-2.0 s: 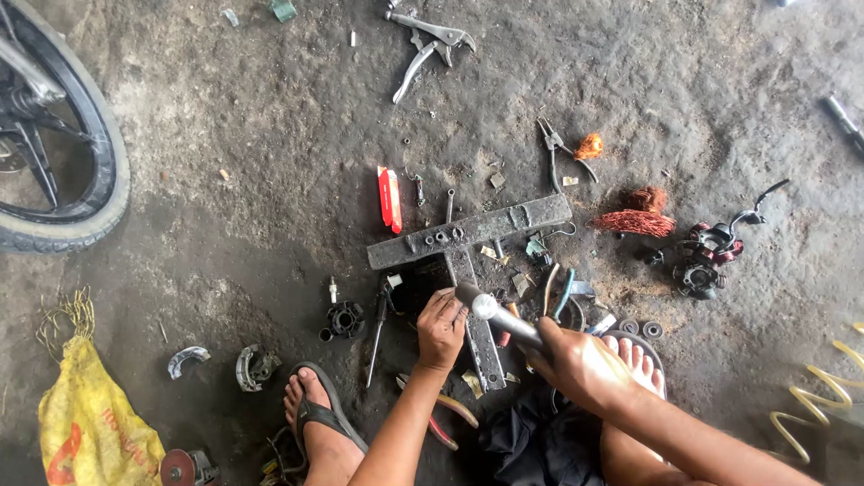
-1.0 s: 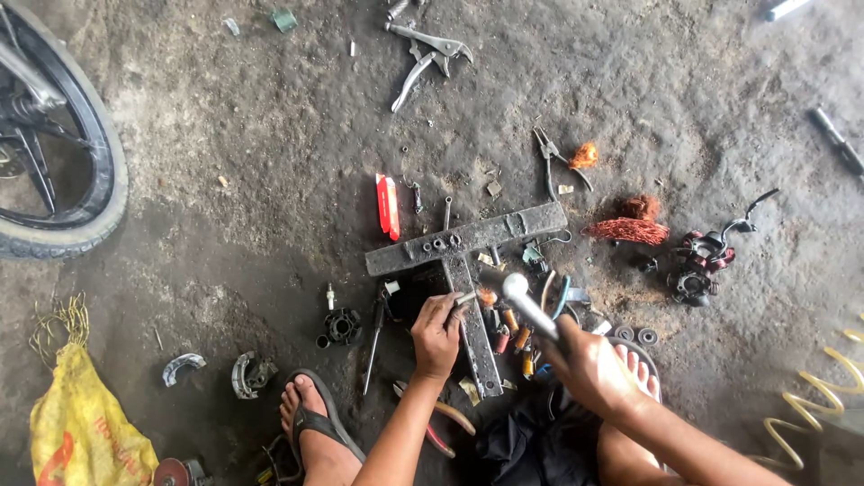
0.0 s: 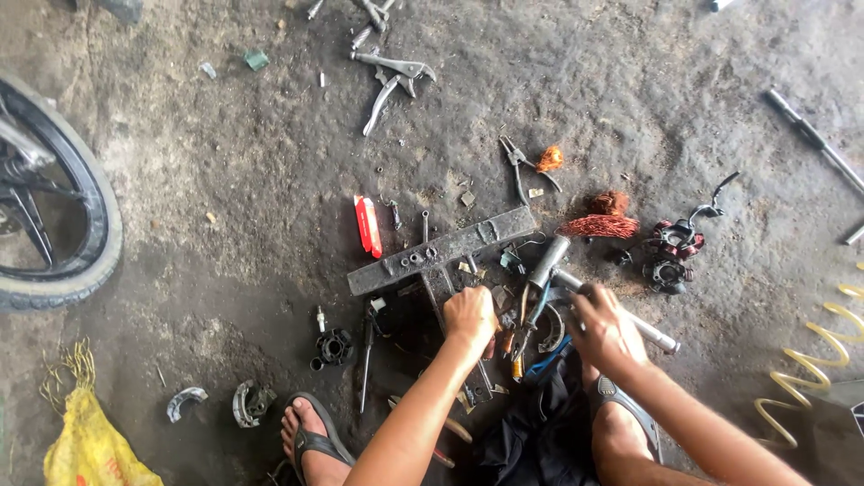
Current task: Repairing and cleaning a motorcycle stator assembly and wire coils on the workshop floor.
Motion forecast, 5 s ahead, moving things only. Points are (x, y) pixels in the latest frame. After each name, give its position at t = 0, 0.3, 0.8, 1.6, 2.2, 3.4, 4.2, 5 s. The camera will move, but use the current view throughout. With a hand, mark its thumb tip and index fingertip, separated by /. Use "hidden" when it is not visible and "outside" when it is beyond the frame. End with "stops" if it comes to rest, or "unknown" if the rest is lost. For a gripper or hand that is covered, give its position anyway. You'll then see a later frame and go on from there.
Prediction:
small copper coil on metal core: (482, 308) (498, 313) (513, 307) (494, 356) (453, 379) (449, 373) (451, 377) (445, 323)
left hand: (476, 305)/(478, 312) (496, 296)/(476, 306) (513, 305)/(510, 294) (495, 387)/(491, 351) (443, 407)/(443, 371) (438, 393)/(437, 366) (439, 397)/(438, 372) (442, 331)/(440, 318)
right hand: (566, 320)/(568, 299) (553, 328)/(554, 309) (545, 333)/(537, 315) (499, 370)/(490, 355) (462, 388)/(457, 368) (469, 386)/(465, 353) (481, 392)/(468, 366) (458, 337)/(453, 320)

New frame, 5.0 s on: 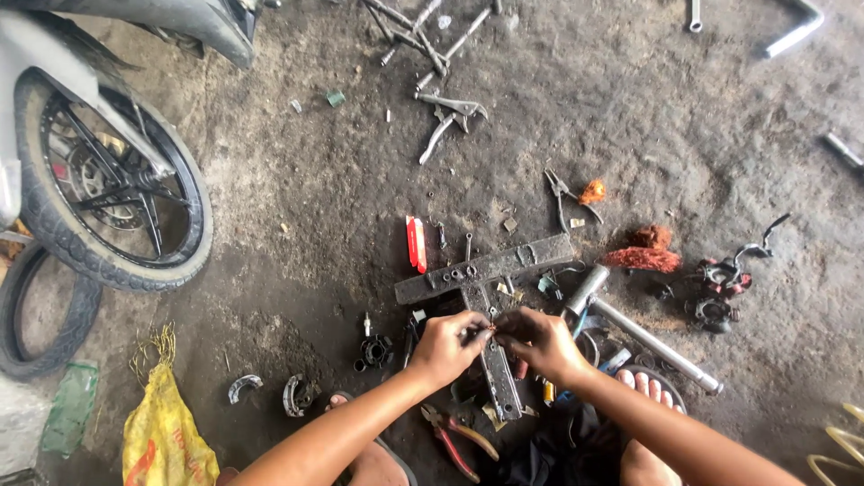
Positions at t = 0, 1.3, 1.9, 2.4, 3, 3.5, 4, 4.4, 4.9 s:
steel hammer with pipe handle: (640, 335) (630, 332) (611, 341) (579, 352) (543, 370) (553, 376) (539, 373) (543, 369) (545, 364)
small copper coil on metal core: (491, 328) (474, 331) (487, 329) stops
right hand: (503, 343)/(499, 327) (630, 349)/(638, 333) (604, 359)/(614, 351) (579, 374)/(590, 360) (545, 391)/(553, 374) (547, 396)/(560, 378) (542, 400)/(545, 370) (543, 390)/(558, 380) (543, 385)/(557, 375)

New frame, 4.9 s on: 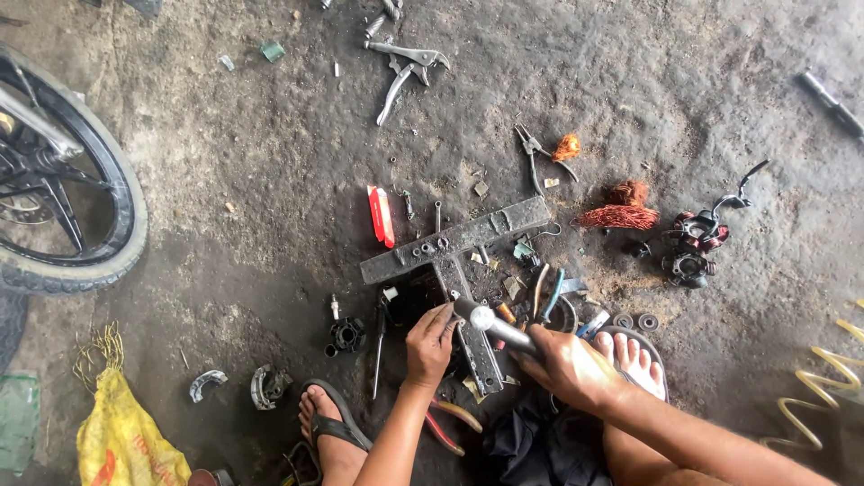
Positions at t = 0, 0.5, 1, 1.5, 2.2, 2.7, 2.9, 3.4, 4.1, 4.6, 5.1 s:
steel hammer with pipe handle: (521, 340) (519, 345) (524, 339) (522, 340) (514, 344) (524, 332) (523, 332) (504, 340) (510, 335) (503, 340) (511, 348)

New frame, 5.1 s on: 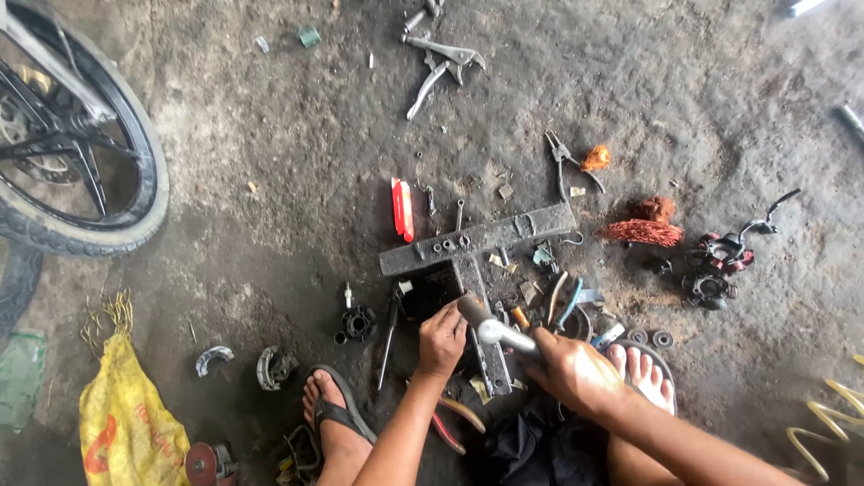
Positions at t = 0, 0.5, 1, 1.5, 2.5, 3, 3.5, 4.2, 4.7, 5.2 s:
steel hammer with pipe handle: (529, 346) (543, 332) (530, 340) (536, 342) (538, 356) (616, 320) (665, 317) stops
small copper coil on metal core: (471, 311) (472, 310) (471, 314) (471, 317) (473, 304) (473, 307) (475, 308) (472, 305) (498, 304) (526, 340)
left hand: (463, 312)/(466, 299) (458, 303)/(458, 293) (467, 310)/(464, 297) (469, 320)/(465, 306) (467, 325)/(468, 307) (434, 309)/(435, 302) (472, 316)/(468, 300) (474, 312)/(469, 297) (495, 315)/(494, 302) (534, 358)/(524, 337)
right hand: (527, 370)/(543, 350) (539, 347)/(556, 346) (530, 361)/(543, 346) (536, 363)/(551, 352) (533, 380)/(543, 357) (604, 335)/(622, 327) (576, 334)/(574, 303) (484, 317)/(481, 299) (510, 324)/(507, 306) (542, 360)/(541, 325)

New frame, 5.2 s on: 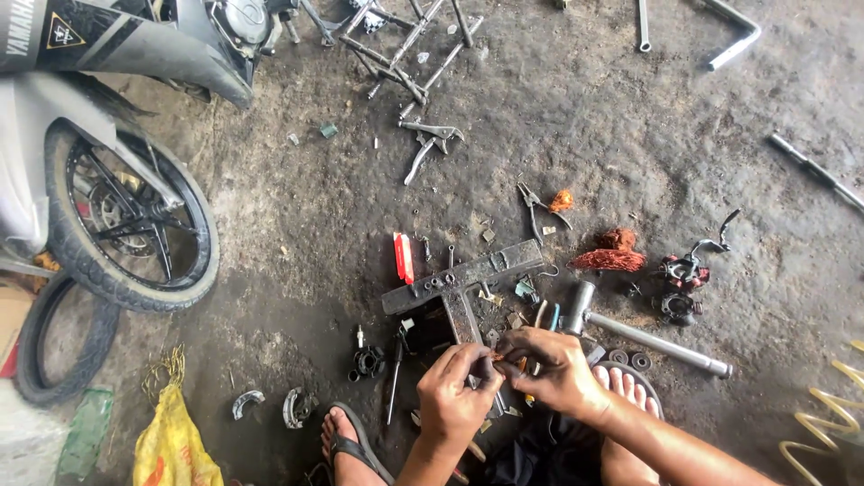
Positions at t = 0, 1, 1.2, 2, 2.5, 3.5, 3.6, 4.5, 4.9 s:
small copper coil on metal core: (495, 358) (506, 367) (506, 369) (499, 356) (498, 351) (487, 356) (487, 358) (484, 351) (463, 345)
left hand: (494, 367)/(481, 348) (502, 381)/(496, 357) (504, 376)/(496, 356) (495, 366)/(494, 346) (492, 370)/(491, 361) (479, 361)/(478, 347) (481, 366)/(477, 351) (482, 362)/(473, 356) (449, 338)/(462, 332)
right hand: (509, 374)/(505, 343) (517, 381)/(516, 355) (519, 386)/(519, 360) (519, 358)/(511, 344) (518, 375)/(508, 355) (506, 369)/(499, 341) (504, 371)/(497, 343) (497, 358)/(495, 349) (474, 356)/(471, 340)

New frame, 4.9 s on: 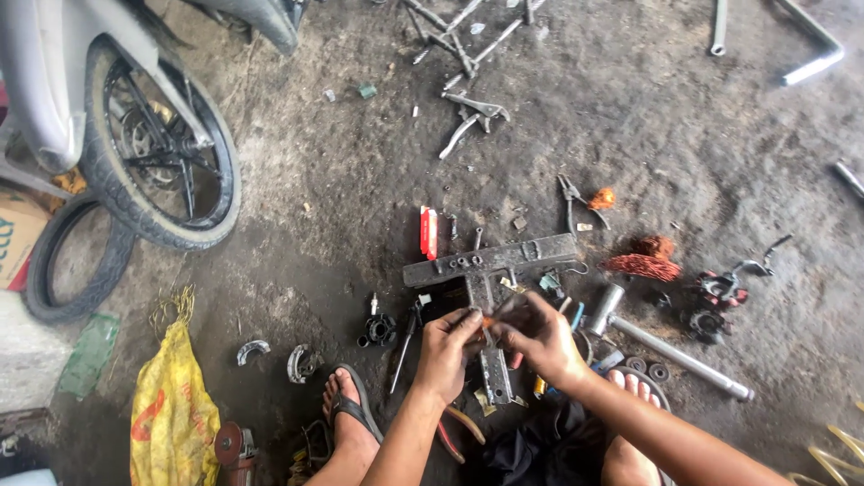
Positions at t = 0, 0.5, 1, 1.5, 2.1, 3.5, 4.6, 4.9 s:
small copper coil on metal core: (486, 324) (421, 315) (413, 310) (504, 310) (522, 312) (524, 310) (554, 327) (556, 326)
pliers with red and yellow handles: (454, 427) (442, 432) (450, 431) (542, 381) (563, 369) (545, 427) (548, 418) (548, 418)
left hand: (475, 315)/(488, 311) (405, 303)/(420, 298) (400, 299)/(412, 292) (505, 302)/(500, 297) (528, 305)/(520, 295) (526, 329)/(532, 304) (550, 323)/(551, 322) (546, 322)/(551, 321)
right hand: (497, 337)/(496, 321) (473, 441)/(461, 417) (471, 444)/(444, 423) (574, 409)/(563, 388) (588, 386)/(564, 372) (540, 405)/(540, 396) (561, 345)/(566, 335) (566, 344)/(573, 328)

